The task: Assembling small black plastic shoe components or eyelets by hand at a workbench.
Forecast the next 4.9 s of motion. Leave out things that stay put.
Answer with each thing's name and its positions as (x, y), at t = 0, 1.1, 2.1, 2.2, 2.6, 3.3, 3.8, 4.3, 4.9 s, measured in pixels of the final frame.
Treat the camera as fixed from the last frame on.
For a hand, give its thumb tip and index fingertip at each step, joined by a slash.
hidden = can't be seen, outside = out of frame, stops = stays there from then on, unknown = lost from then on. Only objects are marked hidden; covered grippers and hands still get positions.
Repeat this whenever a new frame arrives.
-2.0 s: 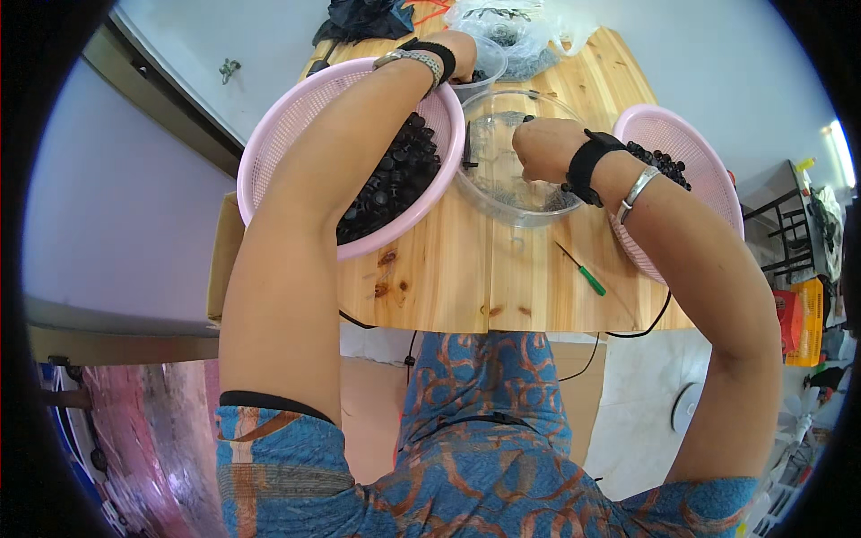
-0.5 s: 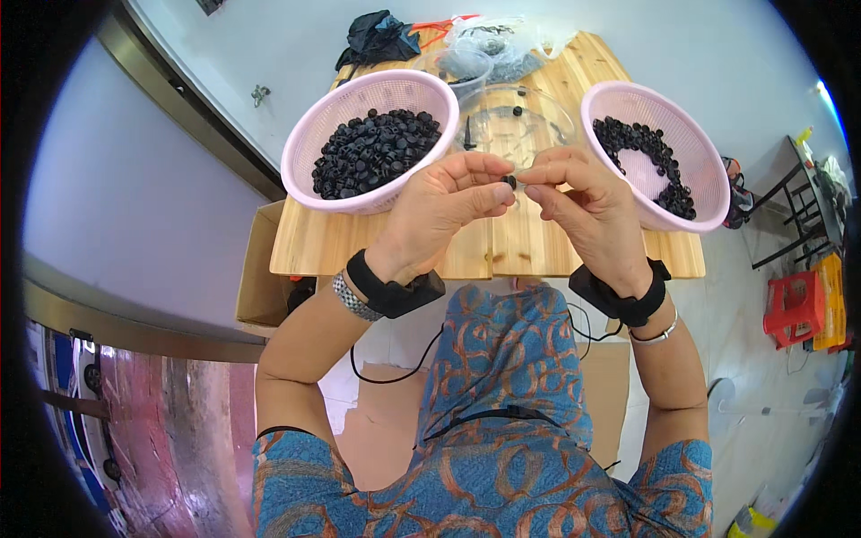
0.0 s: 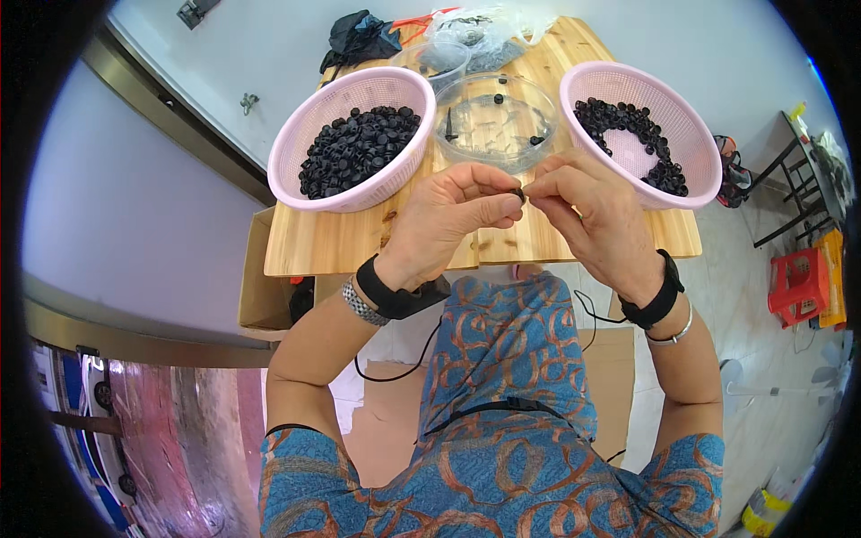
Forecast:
small black plastic insert: (518, 195) (544, 208) (519, 279) (518, 281) (496, 242) (509, 250) (521, 254) (545, 267) (561, 276)
tiny metal pin: (526, 196) hidden hidden hidden (495, 238) (510, 244) (521, 251) (546, 265) (563, 274)
round black plastic housing: hidden hidden hidden hidden (582, 138) (514, 264) hidden hidden hidden
left hand: (509, 200)/(512, 183) (535, 217)/(540, 199) (508, 278)/(518, 268) (507, 282)/(516, 270) (489, 252)/(497, 235) (496, 257)/(508, 236) (512, 264)/(517, 239) (530, 279)/(534, 254) (545, 287)/(547, 268)
right hand: (544, 198)/(548, 192) (563, 215)/(569, 201) (618, 124)/(619, 120) (619, 127)/(621, 123) (595, 149)/(595, 139) (524, 271)/(522, 253) (526, 267)/(529, 246) (548, 280)/(549, 257) (564, 285)/(564, 263)

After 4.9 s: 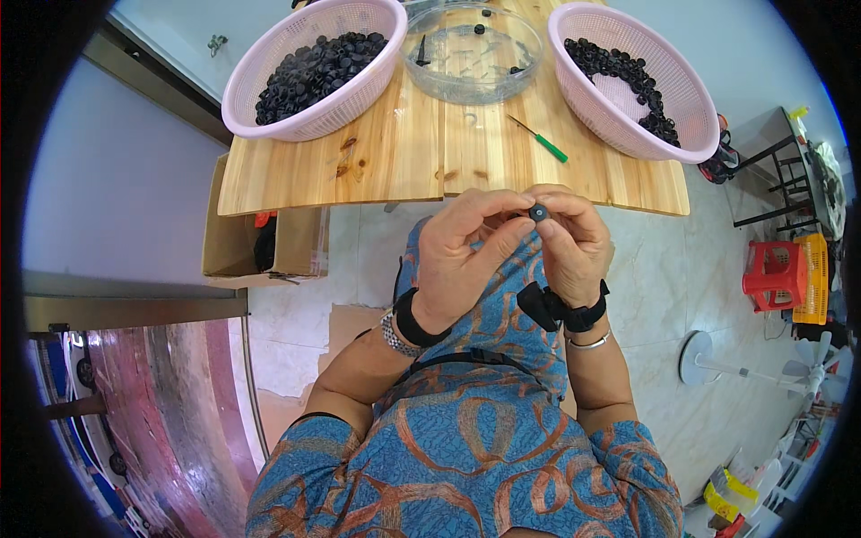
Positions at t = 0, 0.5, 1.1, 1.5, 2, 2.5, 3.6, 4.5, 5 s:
small black plastic insert: (538, 213) (536, 218) (552, 201) (546, 206) (518, 207) (506, 204) hidden hidden hidden
tiny metal pin: (540, 211) (534, 217) (548, 201) (538, 205) (511, 205) hidden hidden hidden hidden
round black plastic housing: hidden hidden (499, 200) (500, 200) (485, 192) (491, 199) (504, 211) (505, 242) (511, 251)
left hand: (519, 224)/(522, 202) (519, 233)/(520, 206) (493, 216)/(495, 181) (482, 208)/(495, 183) (468, 200)/(485, 177) (474, 205)/(490, 179) (482, 216)/(492, 192) (490, 243)/(507, 223) (499, 251)/(509, 234)
right hand: (540, 223)/(541, 199) (533, 233)/(542, 206) (549, 215)/(559, 189) (545, 220)/(557, 193) (521, 219)/(531, 196) (511, 221)/(523, 200) (523, 230)/(537, 219) (510, 267)/(532, 233) (511, 274)/(533, 246)

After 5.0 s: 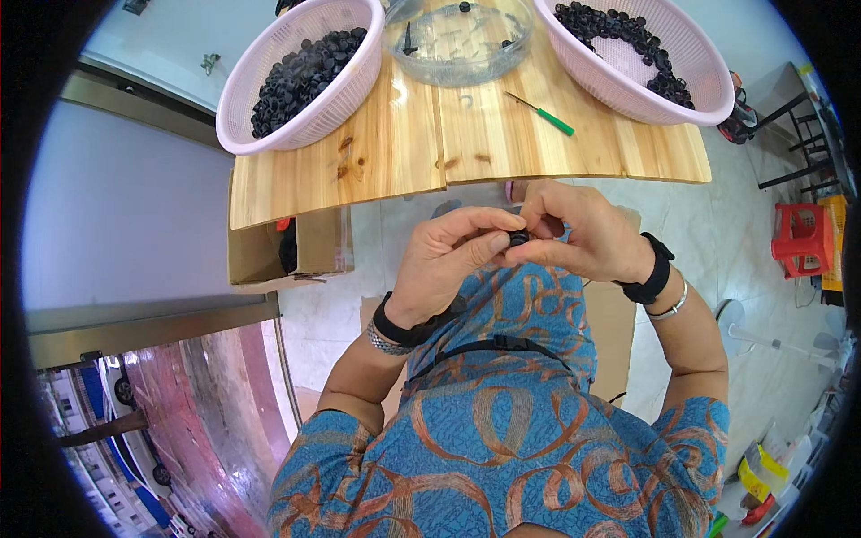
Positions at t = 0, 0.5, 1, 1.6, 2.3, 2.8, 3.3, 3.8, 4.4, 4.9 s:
round black plastic housing: (518, 238) (457, 174) hidden hidden hidden hidden hidden hidden hidden hidden
small black plastic insert: hidden hidden hidden hidden hidden outside (448, 11) stops
small black plastic insert: hidden hidden hidden hidden hidden hidden hidden (403, 214) (407, 222) (424, 239)
left hand: (504, 240)/(515, 220) (433, 179)/(443, 158) (276, 29)/(282, 24) (363, 11)/(371, 8) outside outside outside (388, 215)/(413, 206) (390, 221)/(412, 214) (408, 237)/(427, 230)
right hand: (519, 263)/(541, 231) (544, 211)/(551, 192) (575, 215)/(587, 200) (579, 245)/(587, 227) (581, 229)/(591, 211) (518, 98)/(539, 80) outside (463, 47)/(463, 41) (464, 42)/(462, 40) (451, 43)/(446, 39)

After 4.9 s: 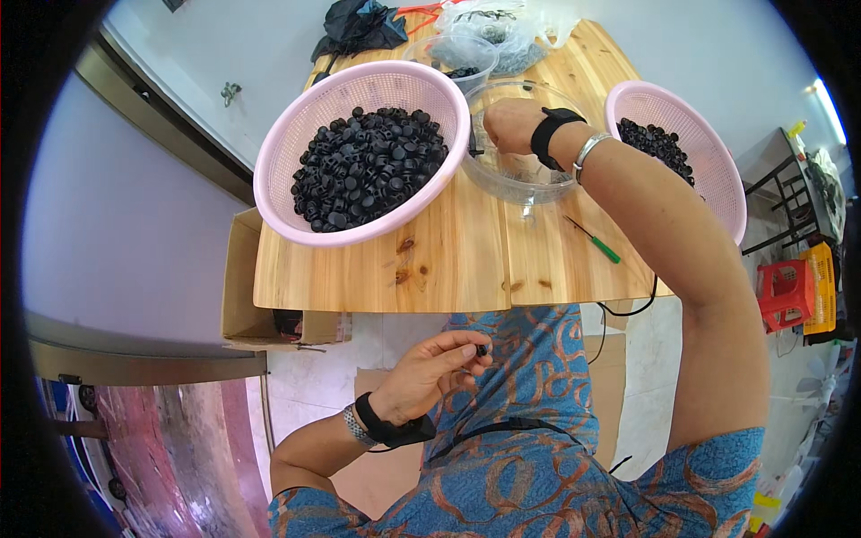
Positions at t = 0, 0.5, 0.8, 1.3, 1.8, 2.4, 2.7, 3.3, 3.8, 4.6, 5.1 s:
small black plastic insert: (480, 350) (480, 304) (483, 302) (538, 319) (551, 325) (526, 310) (525, 327) (520, 325) (538, 288) (558, 326) (575, 338)
tiny metal pin: hidden hidden (497, 304) (530, 320) (561, 334) (543, 328) (535, 326) (521, 321) (537, 287) (559, 327) (574, 339)
round black plastic housing: hidden hidden hidden hidden hidden hidden hidden hidden (551, 309) (556, 341) (570, 352)
left hand: (466, 348)/(483, 341) (467, 313)/(478, 293) (477, 312)/(481, 293) (531, 333)/(530, 307) (543, 338)/(543, 314) (512, 315)/(520, 302) (513, 329)/(518, 317) (513, 334)/(520, 314) (528, 304)/(537, 278) (539, 330)/(558, 309) (555, 335)/(573, 326)
right hand: (507, 144)/(501, 138) (508, 136)/(509, 134) (523, 300)/(515, 295) (564, 325)/(559, 319) (579, 336)/(584, 329) (662, 237)/(665, 232) (666, 170)/(667, 169) (643, 161)/(646, 156) (568, 321)/(568, 299) (570, 334)/(574, 313) (579, 350)/(579, 330)

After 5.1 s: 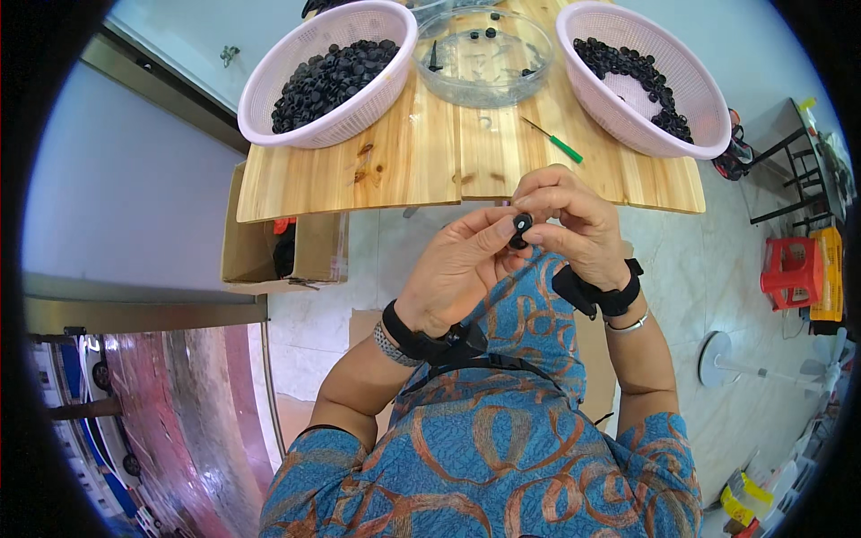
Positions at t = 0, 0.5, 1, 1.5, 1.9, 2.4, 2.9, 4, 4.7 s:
small black plastic insert: (522, 223) (528, 226) (535, 208) (553, 203) (557, 198) (527, 215) (509, 213) hidden hidden
tiny metal pin: (521, 225) (525, 227) (531, 207) (548, 200) (551, 194) (518, 211) hidden hidden hidden
round black plastic housing: (518, 241) (524, 247) (489, 199) (505, 207) (500, 201) (499, 209) (494, 208) (502, 212) (510, 227)
left hand: (498, 218)/(522, 213) (505, 223)/(527, 224) (472, 207)/(484, 183) (488, 220)/(498, 192) (485, 214)/(494, 185) (480, 218)/(493, 190) (476, 217)/(488, 190) (485, 223)/(494, 193) (495, 236)/(503, 210)
right hand: (527, 238)/(522, 211) (531, 238)/(525, 215) (541, 222)/(537, 197) (555, 217)/(550, 193) (562, 211)/(555, 186) (531, 228)/(531, 201) (514, 229)/(521, 210) (519, 233)/(526, 214) (521, 245)/(536, 229)

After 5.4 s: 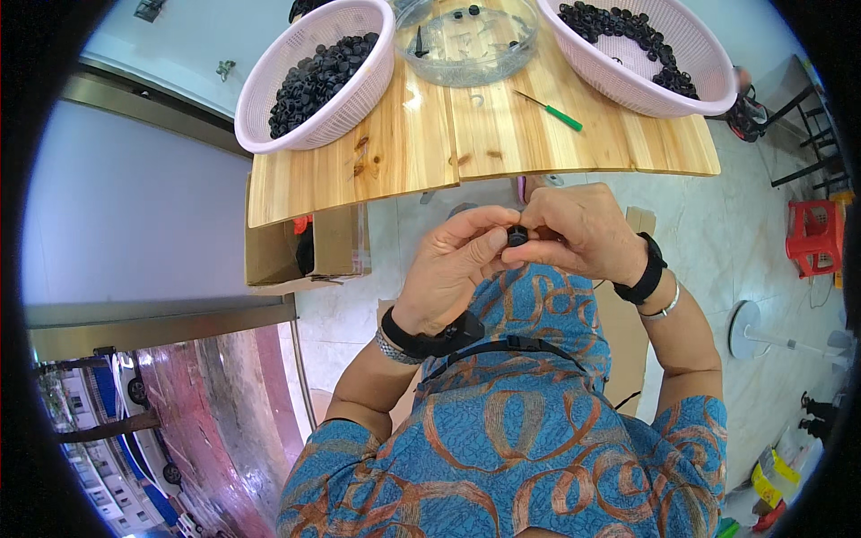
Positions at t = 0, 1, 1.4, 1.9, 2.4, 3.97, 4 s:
round black plastic housing: (517, 235) (498, 223) (494, 221) (496, 222) (479, 201) hidden hidden
left hand: (495, 232)/(513, 212) (478, 203)/(509, 242) (469, 197)/(490, 251) (473, 216)/(501, 248) (448, 191)/(482, 228) outside/(388, 1) outside
right hand: (517, 261)/(539, 229) (500, 254)/(525, 221) (503, 239)/(492, 209) (508, 232)/(493, 208) (495, 217)/(474, 190) (565, 196)/(560, 170) (566, 192)/(561, 167)

